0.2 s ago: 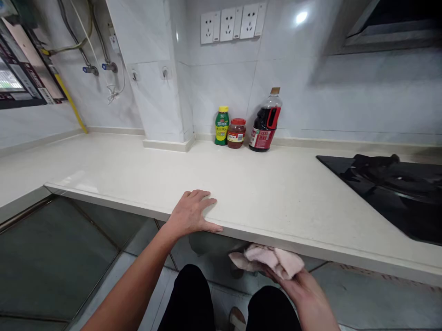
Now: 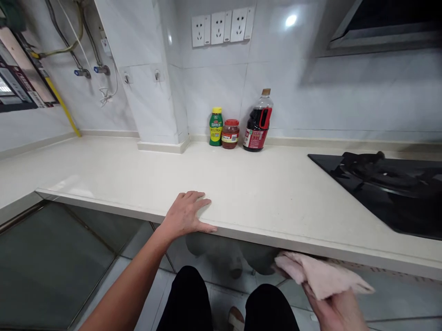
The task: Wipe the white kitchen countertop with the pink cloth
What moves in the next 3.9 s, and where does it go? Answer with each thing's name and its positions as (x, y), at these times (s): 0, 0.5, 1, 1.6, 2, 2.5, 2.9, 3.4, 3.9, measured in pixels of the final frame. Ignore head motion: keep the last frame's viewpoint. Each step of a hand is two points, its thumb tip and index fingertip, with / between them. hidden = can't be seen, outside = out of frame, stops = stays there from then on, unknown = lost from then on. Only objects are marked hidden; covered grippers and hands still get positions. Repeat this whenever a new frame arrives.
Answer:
pink cloth: (278, 259) (310, 259) (218, 223) (299, 237) (418, 256) outside (248, 223) (240, 229) (246, 222)
left hand: (215, 232)/(210, 203) (216, 225)/(210, 202) (200, 199)/(210, 199) (205, 203)/(208, 198) (208, 207)/(208, 199) (213, 210)/(211, 199) (214, 210)/(211, 200) (207, 208)/(207, 201) (210, 207)/(208, 198)

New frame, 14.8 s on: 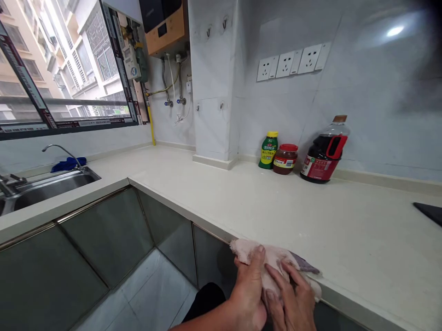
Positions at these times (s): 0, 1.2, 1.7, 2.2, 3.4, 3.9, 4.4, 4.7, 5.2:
pink cloth: (271, 265) (251, 242) (270, 258) (339, 298) outside outside outside (400, 283) (355, 263)
left hand: (261, 246)/(264, 250) (225, 194)/(227, 195) (226, 198)/(227, 198) (238, 211)/(236, 204) (235, 206)/(233, 202) stops
right hand: (267, 288)/(265, 266) (230, 246)/(223, 225) (287, 273)/(276, 245) (371, 316)/(356, 285) outside outside unknown

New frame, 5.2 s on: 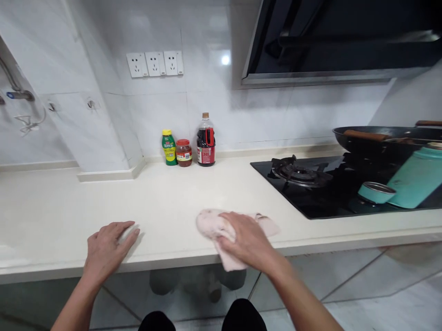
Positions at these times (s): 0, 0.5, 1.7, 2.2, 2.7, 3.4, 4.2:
pink cloth: (228, 232) (289, 232) (225, 257) (336, 244) (267, 241) (194, 224) (250, 211)
right hand: (223, 239)/(218, 220) (277, 229)/(283, 217) (220, 266)/(250, 263) (309, 234)/(342, 233) (255, 246)/(279, 241) (180, 228)/(182, 218) (237, 208)/(243, 199)

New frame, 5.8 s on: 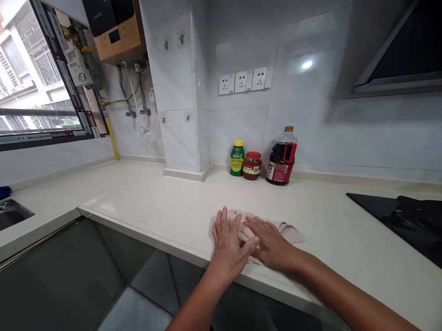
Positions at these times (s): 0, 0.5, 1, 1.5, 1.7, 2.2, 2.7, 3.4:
pink cloth: (252, 232) (278, 220) (297, 212) (247, 222) (273, 250) (276, 225) (272, 262) (338, 294)
left hand: (254, 240)/(241, 216) (267, 255)/(258, 233) (268, 254)/(256, 231) (259, 243)/(244, 218) (258, 243)/(245, 221) (259, 242)/(245, 220) (262, 255)/(256, 229) outside/(369, 286)

